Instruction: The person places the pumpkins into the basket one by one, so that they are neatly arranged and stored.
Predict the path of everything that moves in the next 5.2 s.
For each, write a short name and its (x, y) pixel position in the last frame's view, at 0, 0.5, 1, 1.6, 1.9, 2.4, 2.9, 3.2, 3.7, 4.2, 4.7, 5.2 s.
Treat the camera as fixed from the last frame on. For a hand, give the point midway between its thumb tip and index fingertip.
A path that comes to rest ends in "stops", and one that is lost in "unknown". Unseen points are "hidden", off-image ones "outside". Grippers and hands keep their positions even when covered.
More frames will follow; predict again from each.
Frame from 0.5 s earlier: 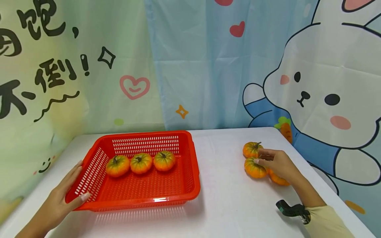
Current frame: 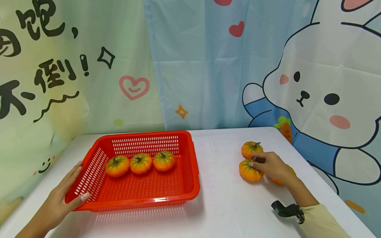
small orange pumpkin: (251, 171) (246, 172) (238, 165) (224, 157) (216, 152) (200, 148) (180, 147) (168, 149) (149, 152) (136, 166) (118, 174) (108, 184)
right hand: (253, 160) (246, 162) (240, 155) (228, 147) (220, 144) (203, 140) (184, 139) (171, 141) (151, 145) (139, 158) (126, 170) (113, 177)

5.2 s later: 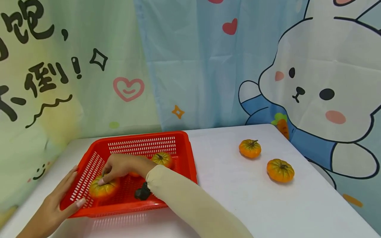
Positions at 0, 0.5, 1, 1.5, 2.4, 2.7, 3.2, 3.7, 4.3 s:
small orange pumpkin: (104, 188) (101, 197) stops
right hand: (109, 180) (112, 185) (117, 182) (116, 171) (157, 153) (172, 145) (199, 144) (221, 141) (250, 128)

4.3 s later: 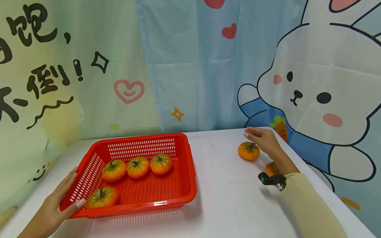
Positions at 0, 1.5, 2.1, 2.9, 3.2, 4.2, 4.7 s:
small orange pumpkin: (249, 151) (241, 148) (222, 142) (182, 138) (168, 141) (135, 167) (128, 183)
right hand: (249, 130) (247, 141) (227, 135) (188, 130) (174, 133) (139, 158) (134, 174)

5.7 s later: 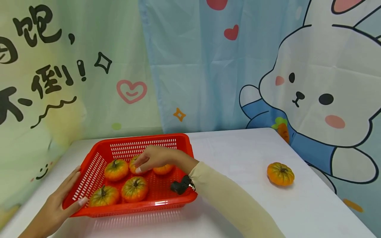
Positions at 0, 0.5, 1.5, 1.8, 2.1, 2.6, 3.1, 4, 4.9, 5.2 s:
small orange pumpkin: (280, 175) (280, 175) (280, 175) (280, 175) (280, 175) (280, 175) (280, 175) (280, 175) (267, 169) (256, 170)
right hand: (142, 168) (158, 158) (196, 148) (204, 150) (218, 154) (231, 166) (265, 154) (281, 162) (269, 160) (260, 160)

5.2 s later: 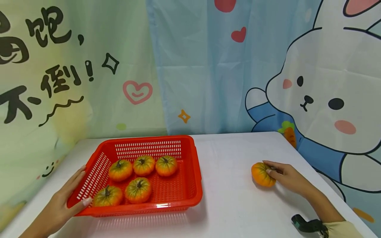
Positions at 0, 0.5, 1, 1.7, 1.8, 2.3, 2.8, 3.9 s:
small orange pumpkin: (264, 175) (243, 170) (224, 161) (199, 156) (195, 156) (177, 158) (165, 170) (164, 187)
right hand: (266, 165) (248, 161) (231, 154) (207, 148) (203, 148) (184, 150) (171, 161) (166, 176)

